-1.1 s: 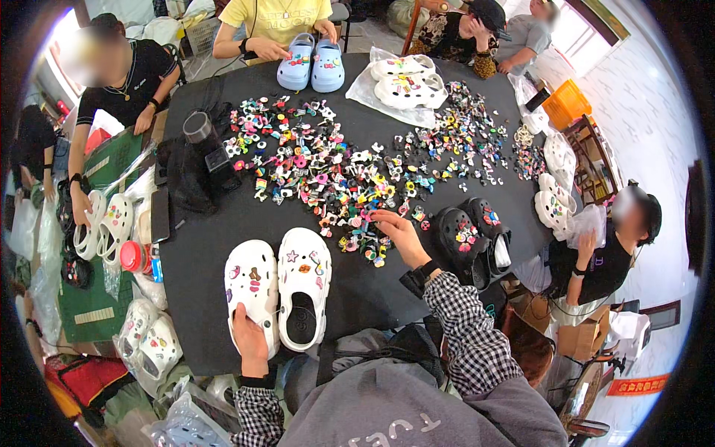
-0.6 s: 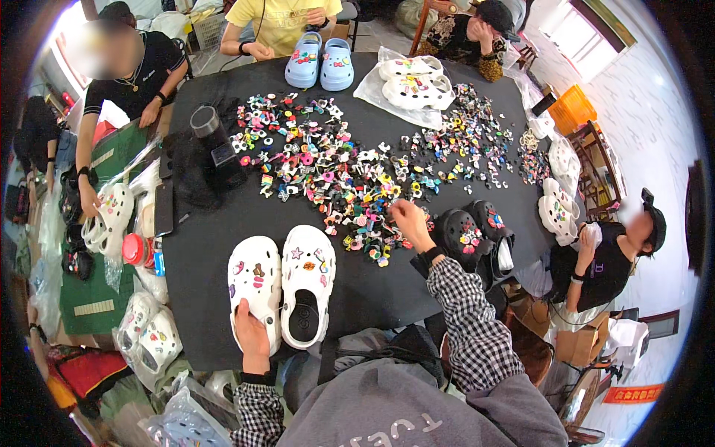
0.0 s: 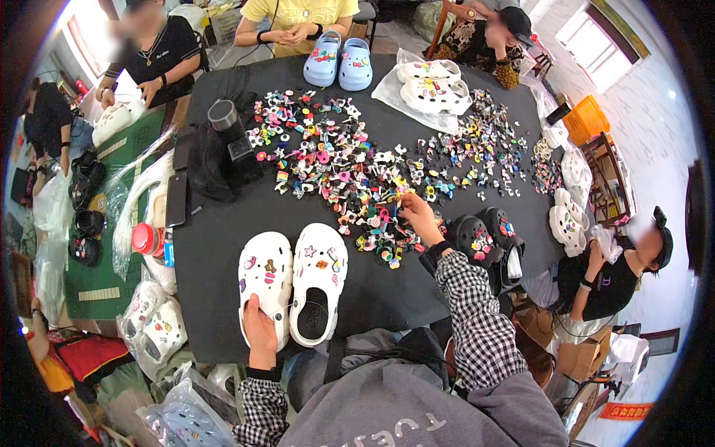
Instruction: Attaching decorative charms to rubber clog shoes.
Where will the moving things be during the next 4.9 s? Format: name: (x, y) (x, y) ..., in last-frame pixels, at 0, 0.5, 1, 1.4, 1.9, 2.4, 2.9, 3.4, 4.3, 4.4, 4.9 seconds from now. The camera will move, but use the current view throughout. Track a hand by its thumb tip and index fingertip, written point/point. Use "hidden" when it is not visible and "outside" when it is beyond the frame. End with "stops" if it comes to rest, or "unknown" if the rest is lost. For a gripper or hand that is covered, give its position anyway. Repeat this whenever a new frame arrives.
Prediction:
right hand: (401, 209)/(398, 199) (404, 211)/(400, 201) (397, 209)/(390, 200) (386, 205)/(380, 203) (381, 210)/(382, 204) (387, 204)/(394, 204) (399, 202)/(398, 205) (399, 203)/(397, 196) (372, 205)/(368, 204) (361, 208)/(356, 205) (338, 206)/(342, 199)

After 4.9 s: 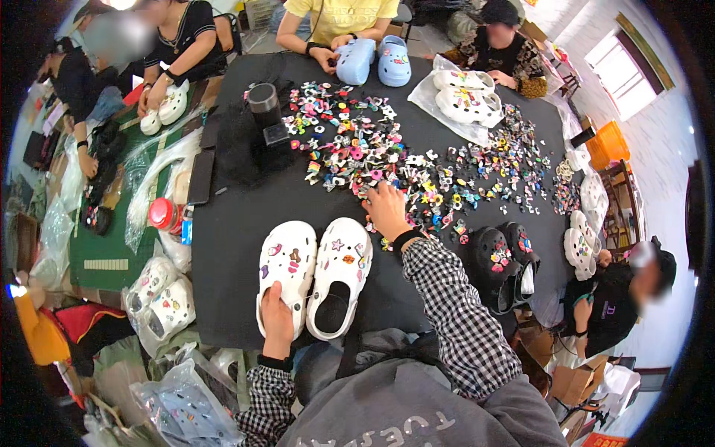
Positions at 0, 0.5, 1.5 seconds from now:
small decorative charm: hidden (376, 202) (283, 261)
right hand: (366, 203)/(371, 196) (377, 209)/(379, 201) (284, 260)/(284, 253)

